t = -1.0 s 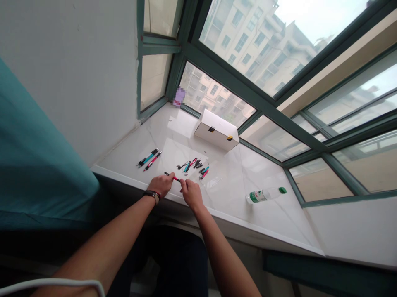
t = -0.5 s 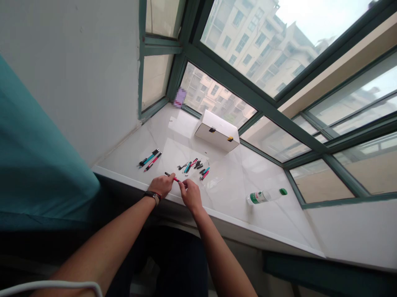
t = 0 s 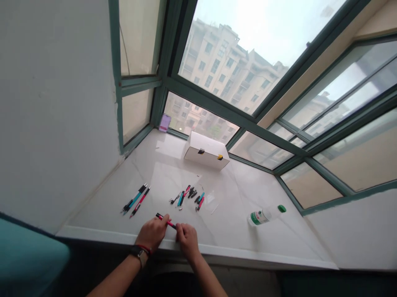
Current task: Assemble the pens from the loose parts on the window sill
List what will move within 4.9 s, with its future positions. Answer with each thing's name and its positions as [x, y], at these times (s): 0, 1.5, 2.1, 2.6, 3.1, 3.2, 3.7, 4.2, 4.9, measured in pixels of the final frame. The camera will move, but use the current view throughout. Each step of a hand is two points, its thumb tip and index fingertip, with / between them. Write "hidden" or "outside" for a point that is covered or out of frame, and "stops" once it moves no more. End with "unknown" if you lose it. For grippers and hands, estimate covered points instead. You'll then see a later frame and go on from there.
small red pen cap: hidden hidden hidden hidden hidden [203, 205] [186, 233] [187, 233] [184, 232]
right hand: [179, 225]/[178, 239] [204, 223]/[204, 225] [204, 223]/[204, 225] [197, 214]/[198, 210] [197, 212]/[196, 210] [197, 212]/[196, 210] [183, 234]/[182, 231] stops

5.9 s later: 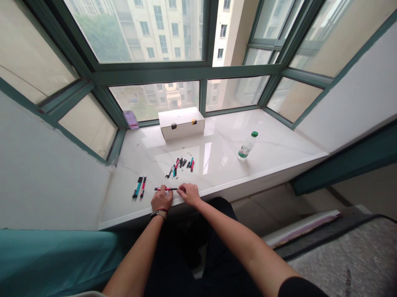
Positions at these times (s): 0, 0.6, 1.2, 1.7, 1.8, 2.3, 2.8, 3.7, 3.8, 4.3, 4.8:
red pen with black grip: [167, 189] [167, 189] [168, 189] [170, 190] [168, 188] [165, 190] [153, 191] [162, 190] stops
left hand: [170, 190]/[166, 189] [171, 189]/[167, 189] [171, 190]/[168, 189] [170, 191]/[168, 189] [168, 189]/[167, 186] [154, 186]/[165, 190] [153, 188]/[160, 188] [166, 190]/[166, 190] stops
right hand: [178, 189]/[180, 190] [178, 190]/[180, 193] [180, 187]/[181, 193] [180, 187]/[182, 194] [180, 185]/[182, 193] [180, 191]/[182, 199] [179, 195]/[178, 195] [177, 179]/[176, 177] [177, 179]/[177, 178] [172, 181]/[170, 181] [169, 182]/[168, 182]

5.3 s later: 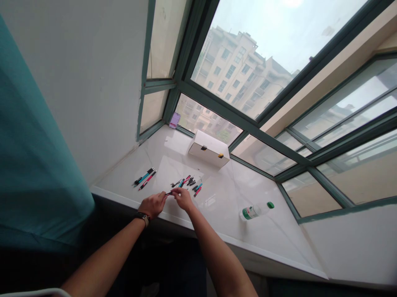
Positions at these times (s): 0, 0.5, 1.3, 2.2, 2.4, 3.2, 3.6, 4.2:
red pen with black grip: [165, 196] [165, 196] [166, 197] [166, 196] [166, 196] [164, 187] [169, 191] [160, 185]
left hand: [166, 198]/[165, 197] [166, 199]/[165, 198] [166, 199]/[166, 198] [166, 199]/[165, 199] [166, 198]/[165, 200] [165, 182]/[168, 183] [166, 179]/[171, 190] [165, 189]/[164, 183]
right hand: [172, 192]/[171, 192] [173, 190]/[172, 196] [171, 191]/[172, 194] [173, 190]/[171, 199] [173, 190]/[171, 199] [212, 211]/[216, 206] stops

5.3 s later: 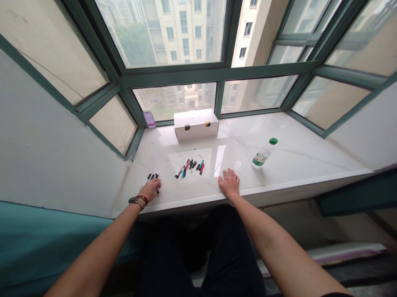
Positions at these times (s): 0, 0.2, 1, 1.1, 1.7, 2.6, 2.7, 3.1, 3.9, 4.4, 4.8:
left hand: [156, 189]/[161, 189] [158, 190]/[162, 191] [156, 186]/[153, 186] [156, 186]/[152, 187] [155, 190]/[153, 191] [156, 186]/[155, 181] [157, 185]/[150, 177] [155, 184]/[152, 178] [155, 184]/[152, 180] [154, 183]/[148, 180] [162, 185]/[154, 177]

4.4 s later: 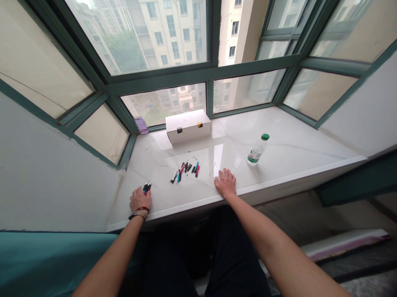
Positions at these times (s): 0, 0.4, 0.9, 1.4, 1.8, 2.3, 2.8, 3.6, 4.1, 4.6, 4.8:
red pen barrel: [197, 171] [197, 171] [197, 171] [197, 171] [199, 172] [176, 186] [173, 188] [175, 186] [174, 187] [183, 188] [182, 190]
thin pen refill: [216, 164] [216, 164] [216, 164] hidden hidden hidden hidden [203, 172] [180, 162] [200, 177] [208, 181]
left hand: [149, 190]/[142, 187] [157, 191]/[149, 184] [183, 185]/[186, 183] [198, 174]/[197, 174] [197, 176]/[195, 176] [177, 188]/[178, 190] [172, 191]/[174, 190] [176, 191]/[177, 188] [177, 191]/[178, 190] [181, 193]/[180, 192] [180, 192]/[180, 191]
right hand: [217, 178]/[220, 171] [217, 178]/[220, 171] [217, 178]/[220, 171] [218, 178]/[220, 170] [218, 178]/[220, 171] [218, 178]/[220, 171] [219, 178]/[219, 173] [204, 180]/[203, 180] [174, 169]/[175, 167] [196, 179]/[195, 180] [205, 184]/[204, 183]

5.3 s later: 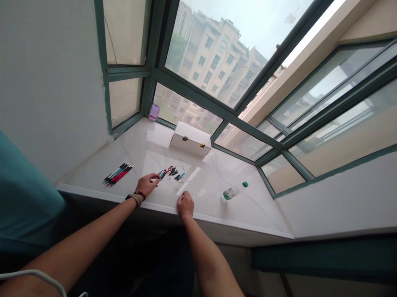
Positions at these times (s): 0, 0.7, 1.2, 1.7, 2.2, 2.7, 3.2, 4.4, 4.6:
red pen barrel: [156, 180] [154, 180] [155, 182] [156, 181] [156, 182] [164, 188] stops
thin pen refill: [182, 195] [183, 195] [182, 195] [181, 195] [185, 195] [192, 195] [185, 179] [181, 181] [181, 181]
left hand: [162, 179]/[161, 178] [150, 182]/[145, 181] [152, 183]/[147, 183] [153, 185]/[151, 183] [157, 186]/[154, 184] [161, 192]/[160, 191] stops
right hand: [183, 197]/[182, 195] [183, 197]/[182, 195] [183, 197]/[182, 195] [183, 197]/[182, 195] [187, 195]/[184, 195] [197, 190]/[189, 191] [189, 177]/[183, 181] [174, 182]/[172, 183] [172, 182]/[171, 183]

